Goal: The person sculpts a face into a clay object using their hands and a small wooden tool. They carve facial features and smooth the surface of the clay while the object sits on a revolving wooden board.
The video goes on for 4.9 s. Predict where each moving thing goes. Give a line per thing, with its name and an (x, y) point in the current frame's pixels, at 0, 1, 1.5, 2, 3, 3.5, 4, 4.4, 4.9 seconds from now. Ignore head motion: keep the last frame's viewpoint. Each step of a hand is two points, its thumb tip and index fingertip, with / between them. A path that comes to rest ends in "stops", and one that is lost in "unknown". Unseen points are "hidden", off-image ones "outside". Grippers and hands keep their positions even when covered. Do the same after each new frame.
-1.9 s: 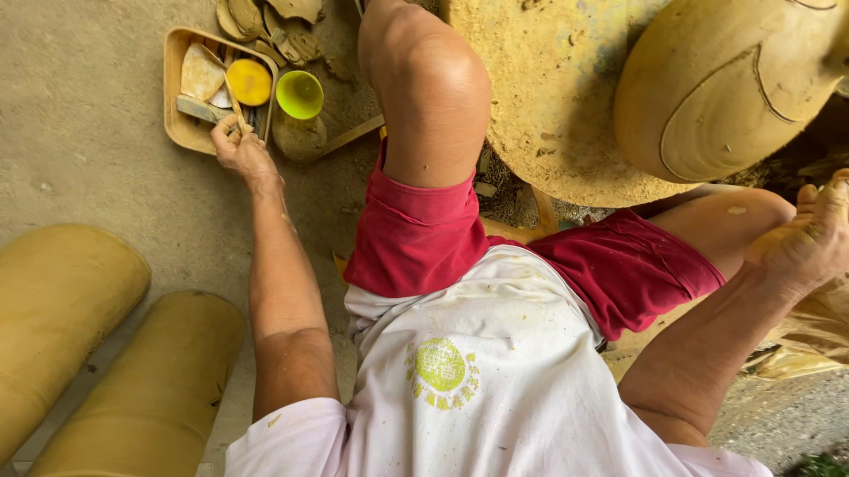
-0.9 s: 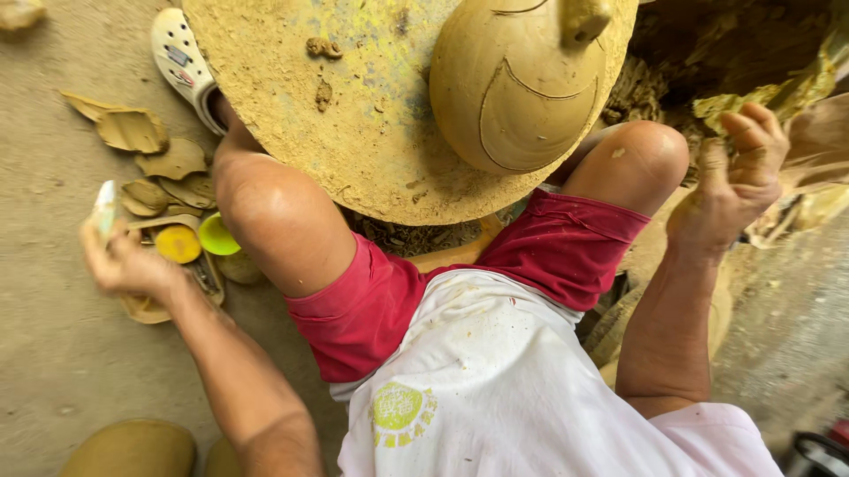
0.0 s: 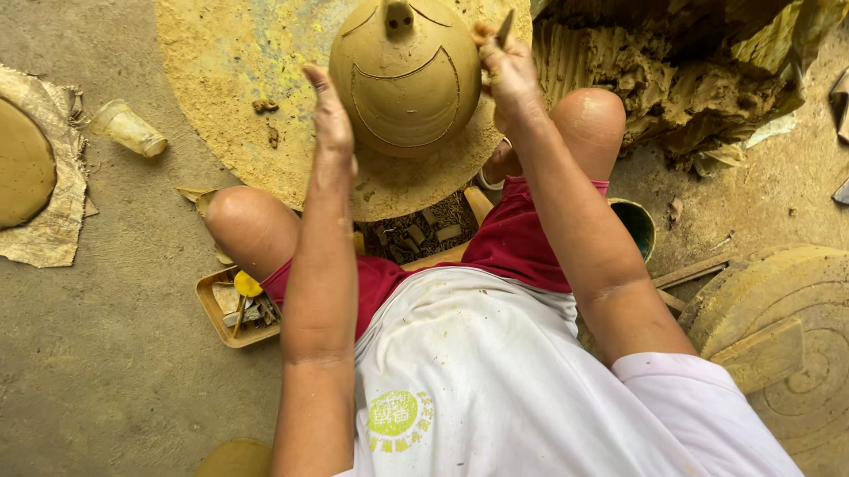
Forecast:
clay head with a carved smiling face: (405, 74) (306, 68) (304, 21) (320, 71) (335, 67) (349, 69) (377, 82) (386, 93) (382, 90)
flat grey carving blade: (503, 32) hidden hidden hidden hidden (527, 6) (503, 44) (495, 61) (489, 67)
left hand: (303, 68)/(306, 65) (113, 185)/(91, 24) (130, 178)/(85, 15) (145, 178)/(113, 21) (180, 164)/(159, 46) (223, 155)/(220, 62) (283, 128)/(292, 82) (296, 125)/(310, 95) (298, 124)/(311, 103)
right hand: (495, 44)/(484, 29) outside unknown

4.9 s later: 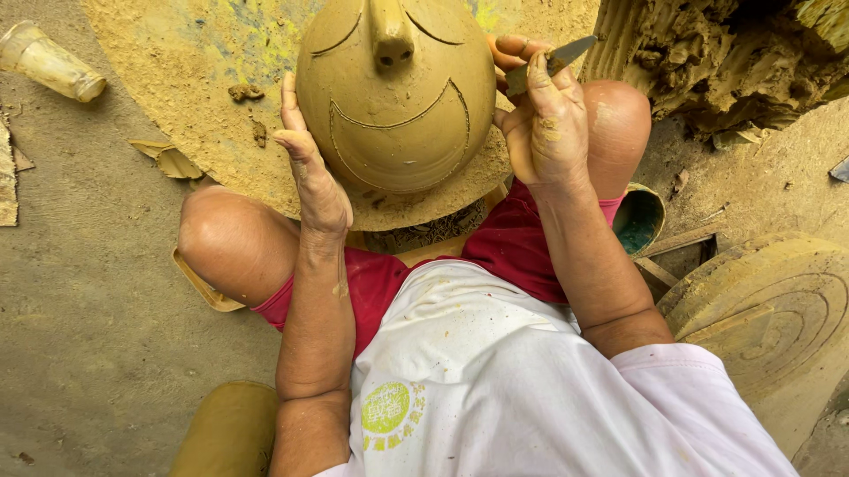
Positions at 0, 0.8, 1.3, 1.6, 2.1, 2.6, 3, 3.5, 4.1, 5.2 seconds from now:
clay head with a carved smiling face: (395, 90) (395, 101) (393, 100) (396, 100) (395, 105) (388, 101) (391, 95) (399, 108) stops
flat grey carving blade: (549, 65) (502, 163) (489, 167) (501, 166) (497, 171) (485, 168) (474, 212) (461, 267) (683, 66) (535, 3)
left hand: (275, 139)/(285, 74) (242, 140)/(285, 93) (241, 137)/(285, 91) (242, 138)/(289, 92) (244, 144)/(292, 99) (240, 137)/(289, 91) (243, 132)/(291, 81) (445, 301)/(433, 272) (295, 170)/(244, 146) (361, 240)/(363, 231)
right hand: (542, 60)/(513, 43) (481, 116)/(465, 91) (471, 125)/(446, 92) (480, 115)/(468, 89) (470, 120)/(454, 96) (467, 127)/(445, 94) (522, 123)/(535, 81) (487, 268)/(475, 256) (689, 81)/(688, 58) (549, 9)/outside

